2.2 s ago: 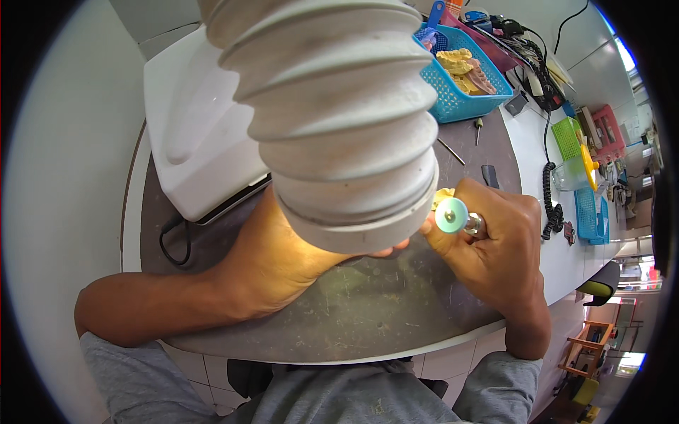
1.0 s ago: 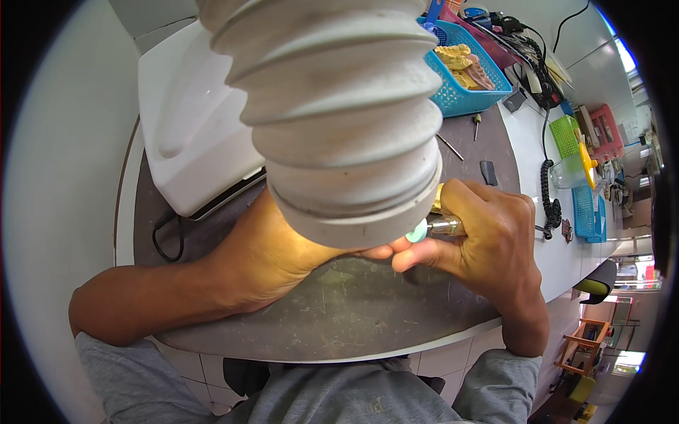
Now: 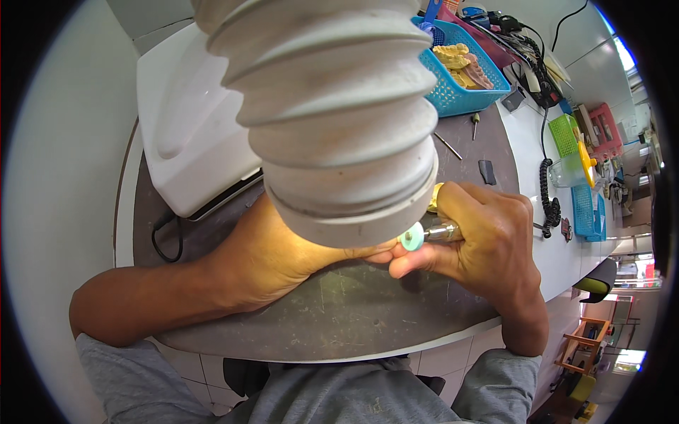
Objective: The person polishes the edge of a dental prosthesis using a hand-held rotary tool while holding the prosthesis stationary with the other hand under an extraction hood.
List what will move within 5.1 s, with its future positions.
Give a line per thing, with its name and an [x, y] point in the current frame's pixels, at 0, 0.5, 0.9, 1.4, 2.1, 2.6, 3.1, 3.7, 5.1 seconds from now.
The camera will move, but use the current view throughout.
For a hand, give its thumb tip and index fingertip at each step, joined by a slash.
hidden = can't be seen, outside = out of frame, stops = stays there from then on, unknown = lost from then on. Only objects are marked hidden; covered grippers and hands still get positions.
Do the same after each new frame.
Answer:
rotary handpiece with teal polishing wheel: [448, 231] [454, 222] [450, 230] [450, 227] [446, 231] [448, 230] [452, 224] [459, 220] [451, 234]
left hand: [379, 235]/[376, 163] [382, 235]/[377, 164] [377, 243]/[372, 165] [381, 240]/[369, 161] [396, 246]/[394, 217] [391, 245]/[390, 213] [392, 244]/[390, 213] [395, 243]/[393, 216] [395, 244]/[396, 221]

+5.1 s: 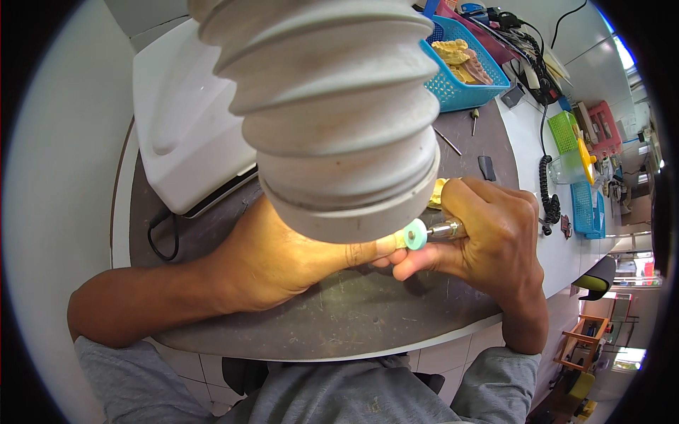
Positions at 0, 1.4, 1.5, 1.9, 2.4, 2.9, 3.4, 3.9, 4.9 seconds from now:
rotary handpiece with teal polishing wheel: [451, 230] [447, 219] [443, 220] [445, 220] [444, 220] [448, 217] [452, 223] [451, 224] [465, 219]
left hand: [395, 240]/[395, 216] [393, 231]/[385, 189] [390, 231]/[382, 190] [390, 231]/[377, 186] [395, 234]/[384, 190] [393, 234]/[386, 189] [379, 224]/[361, 139] [385, 232]/[372, 148] [389, 229]/[388, 198]
right hand: [392, 272]/[453, 211] [392, 253]/[452, 208] [393, 252]/[451, 207] [393, 253]/[451, 207] [391, 257]/[450, 206] [393, 253]/[453, 207] [393, 258]/[450, 209] [392, 269]/[454, 211] [397, 240]/[443, 213]

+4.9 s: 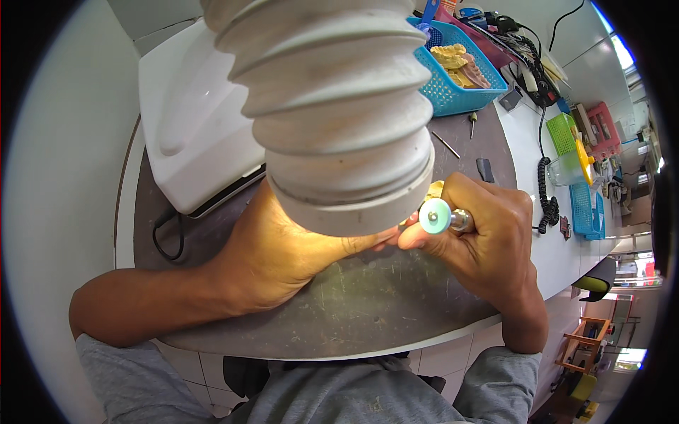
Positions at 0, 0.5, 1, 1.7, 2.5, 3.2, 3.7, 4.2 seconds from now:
rotary handpiece with teal polishing wheel: [463, 220] [448, 217] [445, 221] [449, 220] [453, 290] [455, 299] [454, 297] [456, 302]
left hand: [387, 231]/[387, 201] [381, 218]/[382, 197] [376, 215]/[390, 201] [377, 220]/[393, 212] [375, 221]/[384, 188] [383, 229]/[390, 197] stops
right hand: [396, 242]/[442, 215] [392, 243]/[437, 212] [386, 248]/[441, 212] [391, 263]/[442, 206] [396, 264]/[417, 210] [397, 270]/[413, 219] [395, 270]/[414, 216] [394, 272]/[416, 213]

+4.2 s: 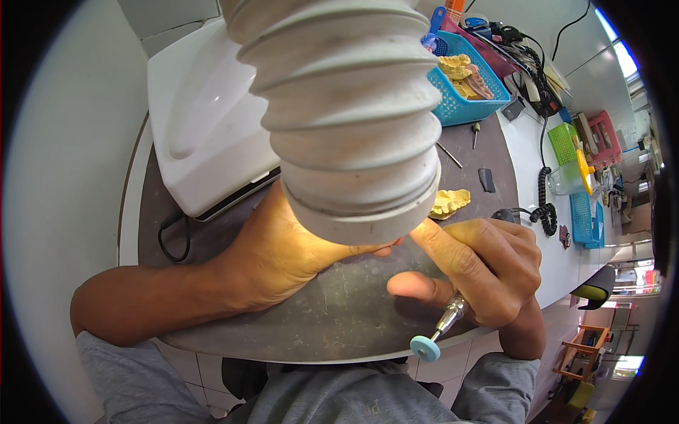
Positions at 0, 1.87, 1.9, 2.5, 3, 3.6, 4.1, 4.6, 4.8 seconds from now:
rotary handpiece with teal polishing wheel: [456, 307] [457, 237] [454, 238] [453, 244] [457, 245] [456, 243] [458, 236] [456, 243] [455, 242]
left hand: [391, 233]/[389, 197] [384, 239]/[396, 216] [383, 240]/[395, 218] [386, 249]/[399, 219] [396, 254]/[407, 226] [393, 259]/[406, 229] [396, 250]/[402, 226] [399, 251]/[410, 221] [397, 250]/[409, 222]
right hand: [396, 278]/[419, 222] [395, 266]/[456, 231] [394, 266]/[456, 231] [393, 274]/[456, 234] [393, 276]/[456, 234] [395, 273]/[457, 236] [396, 262]/[460, 231] stops

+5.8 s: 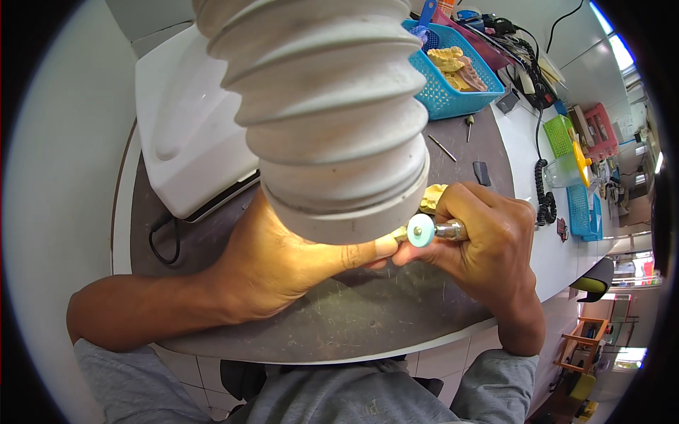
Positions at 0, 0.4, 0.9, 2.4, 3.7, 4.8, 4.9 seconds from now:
rotary handpiece with teal polishing wheel: [454, 230] [448, 230] [433, 292] [469, 278] [472, 261] [476, 225] [460, 219]
left hand: [382, 230]/[396, 217] [383, 234]/[394, 211] [375, 227]/[376, 195] [394, 236]/[387, 205] [392, 226]/[391, 202] [378, 236]/[389, 185] [374, 233]/[389, 186]
right hand: [390, 259]/[451, 225] [392, 255]/[447, 219] [379, 274]/[405, 213] [403, 241]/[412, 216] [404, 231]/[418, 213] [390, 264]/[451, 224] [384, 261]/[453, 226]

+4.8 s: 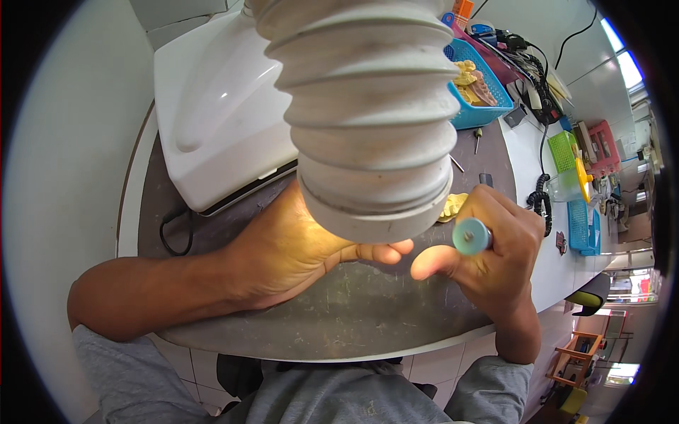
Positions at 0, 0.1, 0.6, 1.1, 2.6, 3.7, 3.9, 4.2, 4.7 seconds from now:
rotary handpiece with teal polishing wheel: [483, 234] [468, 228] [448, 229] [451, 233] [451, 237] [451, 237] [453, 236] [449, 237] [456, 233]
left hand: [394, 239]/[404, 192] [391, 236]/[405, 192] [382, 211]/[402, 205] [383, 208]/[403, 213] [385, 229]/[400, 214] [389, 224]/[397, 209] [388, 224]/[396, 212] [385, 224]/[393, 212] [383, 221]/[398, 213]
right hand: [400, 268]/[460, 232] [394, 264]/[460, 234] [391, 267]/[445, 231] [393, 265]/[435, 226] [394, 269]/[433, 227] [396, 262]/[433, 224] [395, 262]/[434, 225] [395, 263]/[435, 224] [398, 261]/[442, 222]

